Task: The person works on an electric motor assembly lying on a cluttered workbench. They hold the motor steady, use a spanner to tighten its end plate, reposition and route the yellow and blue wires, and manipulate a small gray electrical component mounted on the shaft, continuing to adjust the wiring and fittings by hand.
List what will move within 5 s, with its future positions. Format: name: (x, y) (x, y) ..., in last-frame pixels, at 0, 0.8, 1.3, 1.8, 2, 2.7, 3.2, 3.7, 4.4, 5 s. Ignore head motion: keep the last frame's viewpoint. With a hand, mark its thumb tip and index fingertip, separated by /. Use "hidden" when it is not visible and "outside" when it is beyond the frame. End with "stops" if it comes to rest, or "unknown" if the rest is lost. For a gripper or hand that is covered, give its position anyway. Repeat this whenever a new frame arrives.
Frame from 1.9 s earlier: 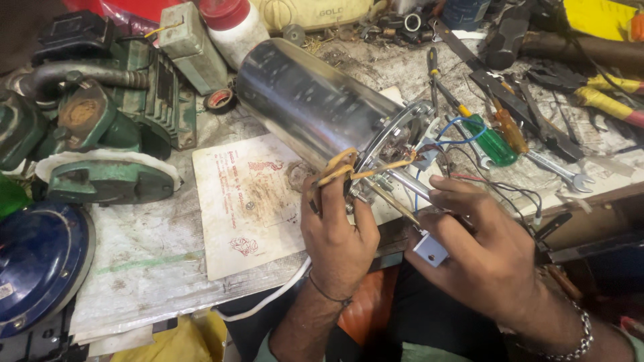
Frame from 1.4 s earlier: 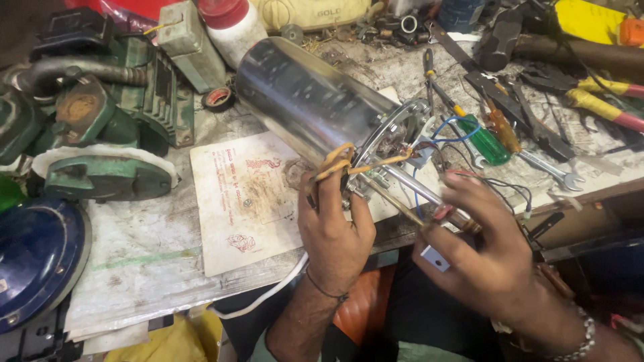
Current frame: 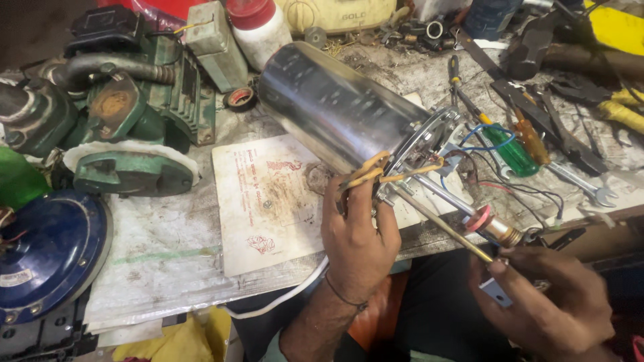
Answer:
steel cylindrical motor assembly: (347, 115) (345, 115) (344, 115) (343, 113) (341, 114) (343, 114) (327, 127) (315, 134) (301, 131) (291, 139)
gray electrical component with brass rod: (497, 289) (504, 292) (503, 294) (507, 288) (503, 290) (498, 292) (434, 328) (420, 332) (463, 284) (476, 250)
left hand: (377, 199)/(371, 167) (377, 200)/(369, 163) (376, 200)/(369, 168) (374, 199)/(364, 161) (372, 201)/(364, 163) (371, 201)/(362, 166) (315, 256)/(296, 202) (328, 333)/(307, 296) (390, 185)/(356, 153) (376, 193)/(335, 180)
right hand: (472, 266)/(491, 259) (474, 275)/(489, 267) (473, 290)/(482, 272) (484, 289)/(530, 265) (470, 276)/(510, 255) (465, 276)/(495, 260) (448, 306)/(442, 293) (432, 310)/(420, 298) (458, 261)/(449, 256) (560, 161)/(519, 124)

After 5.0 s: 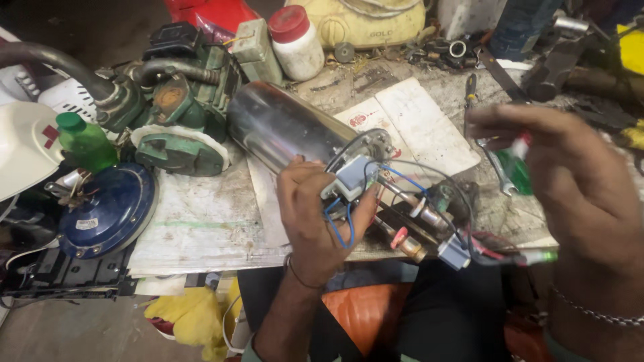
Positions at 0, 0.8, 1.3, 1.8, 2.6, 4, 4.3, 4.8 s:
amber-handled screwdriver: (537, 158) (537, 158) (542, 166) (505, 176) (408, 204) (411, 199) (427, 217) (409, 199)
left hand: (374, 192)/(334, 174) (389, 255)/(375, 243) (382, 222)/(363, 163) (369, 202)/(364, 166) (373, 187)/(367, 165) (377, 185)/(371, 161) stops
right hand: (534, 173)/(505, 138) (422, 331)/(394, 306) (536, 168)/(550, 152) (493, 202)/(492, 169) (418, 237)/(417, 196) (410, 218)/(424, 201) (406, 225)/(421, 200) (409, 219)/(414, 199)

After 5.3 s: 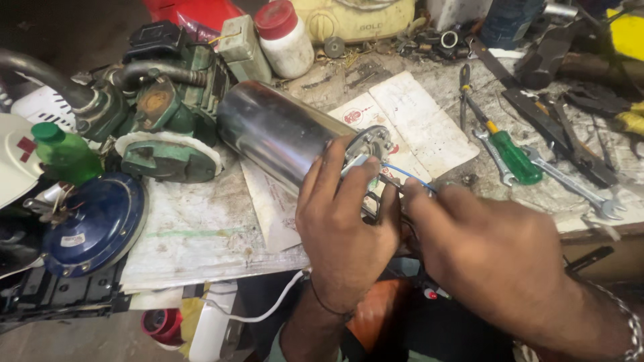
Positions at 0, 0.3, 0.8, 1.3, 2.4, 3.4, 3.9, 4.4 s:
amber-handled screwdriver: (401, 187) (402, 186) (406, 189) (412, 193) (539, 140) (445, 126) (504, 121) (541, 108)
left hand: (390, 189)/(375, 160) (390, 185)/(378, 160) (390, 186)/(377, 162) (386, 183)/(374, 161) (379, 177)/(371, 162) (378, 183)/(371, 165) (377, 180)/(371, 164) (380, 178)/(373, 160)
right hand: (424, 218)/(421, 192) (425, 223)/(418, 190) (424, 219)/(421, 195) (427, 217)/(427, 194) (477, 142)/(501, 135) (428, 144)/(424, 145) (498, 140)/(507, 118) (507, 150)/(520, 131)

